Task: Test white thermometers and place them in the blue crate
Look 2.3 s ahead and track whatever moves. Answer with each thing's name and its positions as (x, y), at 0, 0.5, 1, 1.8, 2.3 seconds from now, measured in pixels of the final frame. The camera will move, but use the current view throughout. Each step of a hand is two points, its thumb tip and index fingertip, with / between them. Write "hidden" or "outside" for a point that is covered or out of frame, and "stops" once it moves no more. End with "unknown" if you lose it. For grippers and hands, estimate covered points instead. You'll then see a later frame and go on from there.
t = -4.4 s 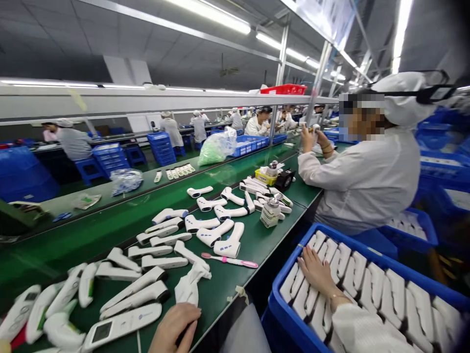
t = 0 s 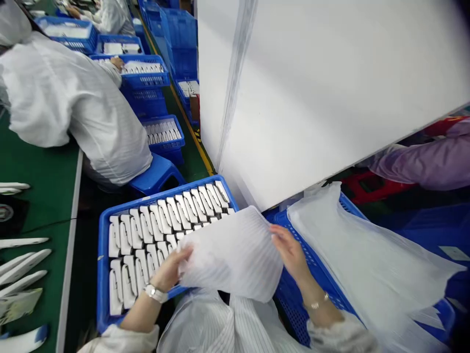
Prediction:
blue crate full of thermometers: (165, 245) (165, 245) (165, 245) (165, 245) (188, 243)
large white foam sheet: (234, 255) (156, 248) (165, 243) (197, 234) (183, 236)
left hand: (193, 249)/(195, 247) (95, 239)/(95, 227) (103, 235)/(101, 233) (170, 208)/(167, 210) (135, 223)/(125, 223)
right hand: (269, 238)/(267, 232) (227, 192)/(225, 193) (224, 238)/(223, 241) (237, 220)/(242, 214) (233, 214)/(237, 207)

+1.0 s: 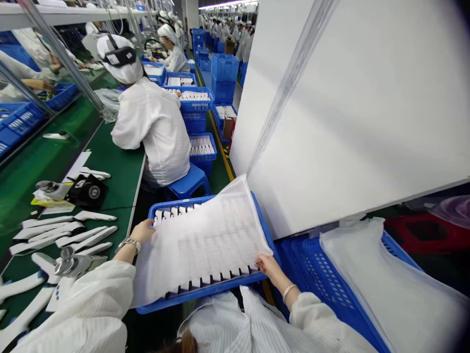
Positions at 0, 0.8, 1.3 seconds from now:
blue crate full of thermometers: (202, 251) (202, 251) (209, 244)
large white foam sheet: (202, 243) (227, 242) (214, 241)
left hand: (157, 224)/(154, 222) (206, 213)/(203, 215) (177, 220)/(169, 219)
right hand: (255, 252)/(253, 255) (265, 237)/(271, 233) (263, 231)/(266, 225)

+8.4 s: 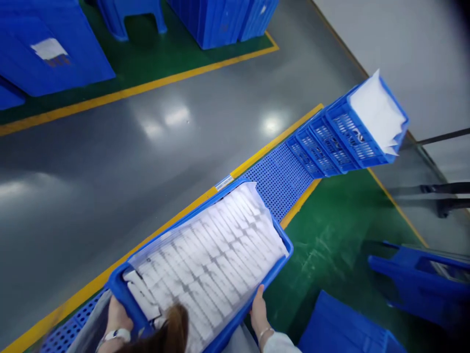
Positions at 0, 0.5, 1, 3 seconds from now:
blue crate full of thermometers: (202, 270) (255, 230) (282, 199) (286, 180)

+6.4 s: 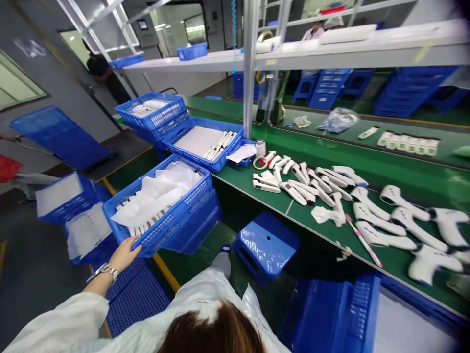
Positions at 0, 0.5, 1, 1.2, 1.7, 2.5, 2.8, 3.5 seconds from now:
small white foam sheet: (158, 194) (169, 169) (199, 170) (196, 146) (194, 129) stops
left hand: (143, 239)/(141, 238) (191, 179)/(194, 181) (193, 184)/(201, 176) (180, 140)/(183, 136) (194, 142)/(192, 140) (162, 200)/(161, 200) (171, 207)/(171, 207) (161, 197)/(161, 197)

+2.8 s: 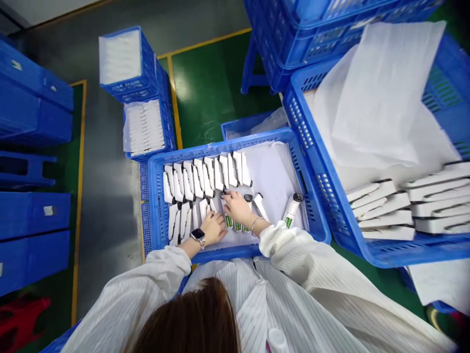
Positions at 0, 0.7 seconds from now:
white thermometer with green batteries: (227, 211) (220, 219)
left hand: (226, 230)/(225, 225) (223, 212)/(222, 204)

